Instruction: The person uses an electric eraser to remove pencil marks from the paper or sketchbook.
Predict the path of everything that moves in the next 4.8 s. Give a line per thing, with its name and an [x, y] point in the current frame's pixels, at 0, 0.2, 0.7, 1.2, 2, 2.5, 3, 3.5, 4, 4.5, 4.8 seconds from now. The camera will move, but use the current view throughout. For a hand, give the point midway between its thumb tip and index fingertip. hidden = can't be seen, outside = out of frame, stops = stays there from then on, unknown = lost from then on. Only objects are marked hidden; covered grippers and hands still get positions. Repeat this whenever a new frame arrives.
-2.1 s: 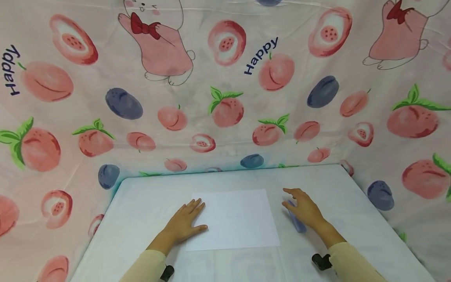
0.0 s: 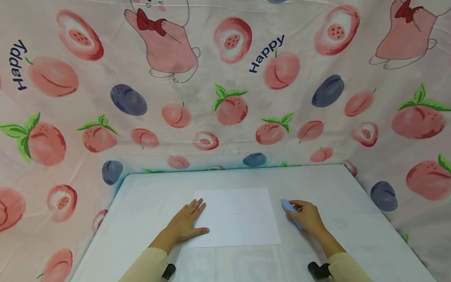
light blue electric eraser: [292, 212] [291, 212] [288, 209] [287, 209] [281, 207] [276, 208] [271, 211] [266, 212] [262, 213] stops
right hand: [289, 207] [288, 207] [285, 206] [283, 206] [276, 204] [272, 202] [267, 203] [262, 205] [257, 207] [253, 208] [253, 208]

